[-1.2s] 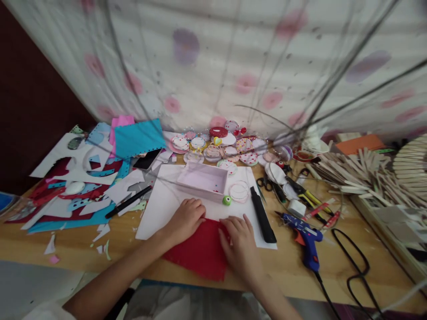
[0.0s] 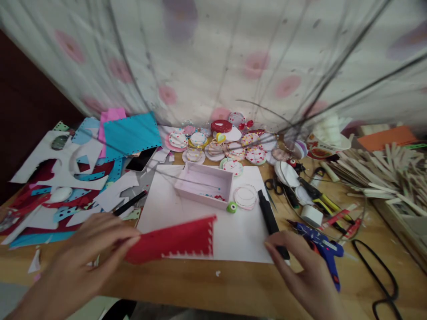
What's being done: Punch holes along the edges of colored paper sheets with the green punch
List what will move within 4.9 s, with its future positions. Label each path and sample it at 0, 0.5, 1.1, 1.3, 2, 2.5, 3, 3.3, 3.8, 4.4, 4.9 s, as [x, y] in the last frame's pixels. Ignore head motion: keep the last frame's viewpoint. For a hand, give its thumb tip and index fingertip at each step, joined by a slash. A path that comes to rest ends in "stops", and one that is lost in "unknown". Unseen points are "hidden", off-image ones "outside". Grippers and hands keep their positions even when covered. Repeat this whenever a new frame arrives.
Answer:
red paper sheet with punched edges: [172, 242] [166, 279] [166, 240] [162, 236] [162, 235] [164, 235] [167, 244] stops
black utility knife: [271, 223] [270, 221] [273, 245] [274, 254] [236, 282] [228, 271] [229, 274] [229, 275] [230, 275] [231, 276] [229, 273]
left hand: [130, 242]/[139, 242] [141, 229]/[145, 231] [193, 239]/[205, 230] [187, 235]/[200, 233] [192, 239]/[199, 239] [192, 246]/[203, 247] [200, 243]/[180, 206] [199, 243]/[179, 205] [201, 245]/[179, 204] [201, 248]/[179, 205] [202, 249]/[180, 205]
right hand: [268, 245]/[268, 249] [265, 229]/[272, 219] unknown

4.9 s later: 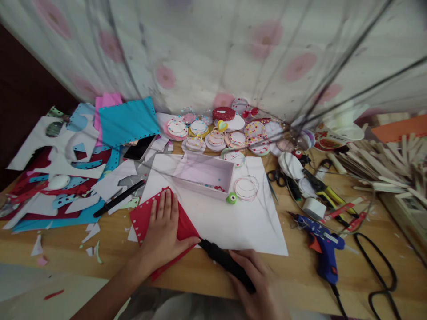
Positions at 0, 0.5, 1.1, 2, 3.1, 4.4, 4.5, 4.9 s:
red paper sheet with punched edges: [164, 233] [168, 239] [169, 236] [170, 233] [169, 234] [173, 256] [171, 257] [192, 262]
black utility knife: [225, 261] [232, 273] [232, 265] [230, 261] [209, 224] [274, 232] [269, 229] [272, 235]
narrow red perforated paper strip: hidden hidden hidden hidden hidden [181, 208] [181, 206] [200, 214]
left hand: [199, 238]/[177, 195] [203, 252]/[183, 201] unknown
right hand: [236, 272]/[230, 255] [241, 283]/[235, 263] [239, 276]/[234, 258] [239, 270]/[234, 252] [215, 230]/[212, 218] [271, 241]/[279, 228] [271, 239]/[277, 226] [208, 249]/[207, 255]

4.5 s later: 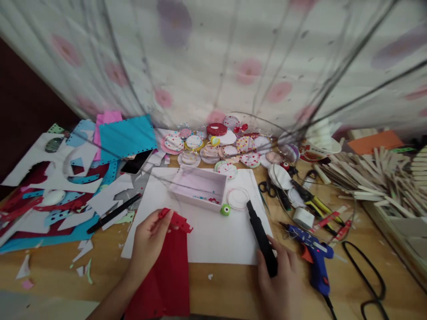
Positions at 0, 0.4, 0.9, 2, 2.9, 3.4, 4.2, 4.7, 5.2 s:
red paper sheet with punched edges: [167, 272] [187, 277] [185, 280] [194, 299] [170, 297] [177, 275] [185, 250] [196, 256] [199, 246]
black utility knife: [263, 240] [249, 196] stops
green paper punch: [225, 210] [225, 210] [225, 210] [225, 210] [225, 210] [231, 212] [254, 207] [211, 202] [211, 200]
pale pink rectangular box: [198, 188] [198, 188] [198, 188] [196, 223] [202, 208] stops
narrow red perforated paper strip: [177, 220] [192, 225] [76, 187] [80, 193] stops
left hand: [173, 213]/[176, 218] [192, 215]/[190, 222] [105, 184]/[118, 177] [179, 266]/[187, 249] [149, 281]/[168, 279] unknown
right hand: [264, 251]/[270, 237] [203, 263]/[203, 270] [206, 267]/[204, 275] [219, 287]/[224, 303] [252, 234]/[243, 222] [235, 221]/[231, 217] [248, 209]/[254, 195] [201, 213]/[201, 204] [205, 208]/[203, 204]

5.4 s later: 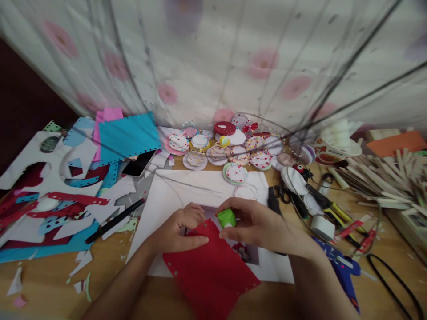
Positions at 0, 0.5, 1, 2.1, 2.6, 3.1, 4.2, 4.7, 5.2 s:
red paper sheet with punched edges: [211, 270] [215, 269] [215, 270] [210, 270] [215, 270] [217, 271] [211, 287] [200, 291] [192, 289]
green paper punch: [227, 219] [227, 227] [224, 225] [225, 228] [218, 229] [216, 228] [220, 235] [217, 252] [225, 239]
left hand: [210, 242]/[206, 246] [213, 241]/[197, 248] [213, 241]/[206, 248] [209, 238]/[201, 243] [214, 241]/[200, 246] [214, 242]/[198, 246] [224, 251]/[223, 220] [200, 248]/[204, 250] [196, 249]/[196, 256]
right hand: [221, 235]/[219, 222] [223, 241]/[227, 234] [219, 239]/[221, 234] [219, 243]/[226, 234] [212, 245]/[206, 230] [212, 244]/[207, 228] [219, 240]/[216, 240] [215, 234]/[216, 246] [226, 229]/[218, 232]

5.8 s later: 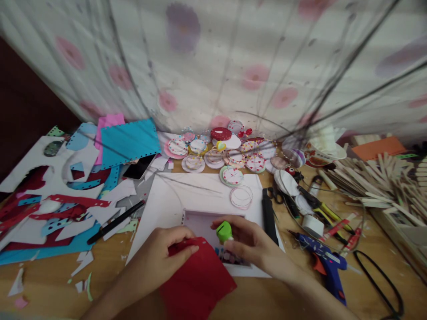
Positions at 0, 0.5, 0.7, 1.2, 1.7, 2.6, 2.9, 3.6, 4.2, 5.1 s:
red paper sheet with punched edges: [195, 279] [206, 267] [211, 273] [214, 270] [211, 275] [211, 282] [210, 283] [212, 284] [213, 280] [189, 290]
green paper punch: [224, 233] [226, 228] [224, 229] [222, 227] [229, 227] [221, 235] [222, 238] [219, 240] [215, 235] [225, 233]
left hand: [198, 245]/[199, 252] [198, 250]/[203, 257] [204, 248]/[212, 253] [201, 245]/[217, 243] [200, 235]/[199, 246] [203, 241]/[207, 249] [203, 241]/[206, 250] [205, 238]/[208, 248] [220, 252]/[216, 231] [180, 252]/[181, 251]
right hand: [223, 245]/[214, 226] [232, 222]/[212, 223] [231, 225]/[212, 223] [228, 231]/[213, 216] [221, 241]/[220, 218] [218, 249]/[214, 230] [219, 252]/[214, 233] [209, 260]/[213, 246] [218, 245]/[215, 244] [218, 245]/[219, 234]

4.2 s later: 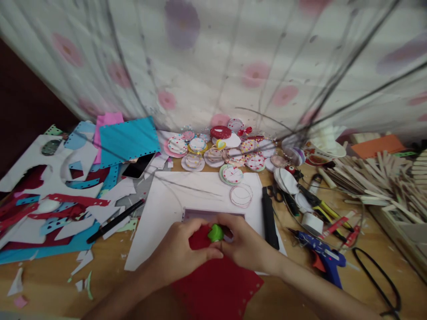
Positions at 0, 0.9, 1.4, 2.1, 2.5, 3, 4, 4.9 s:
red paper sheet with punched edges: [213, 278] [190, 288] [190, 272] [218, 294] [226, 282] [231, 277] [221, 271] [224, 278]
green paper punch: [216, 234] [225, 231] [239, 247] [221, 250] [202, 217] [223, 225] [212, 232] [214, 235]
left hand: [220, 250]/[217, 229] [181, 250]/[182, 250] [164, 254]/[159, 244] [228, 260]/[227, 236] [202, 208]/[203, 207] [228, 220]/[227, 220] [219, 244]/[212, 220] [223, 249]/[220, 231]
right hand: [218, 244]/[215, 243] [219, 243]/[219, 232] [237, 263]/[226, 242] [216, 285]/[216, 251] [232, 235]/[227, 222] [232, 236]/[231, 223] [232, 234]/[230, 239] [229, 237]/[224, 242]

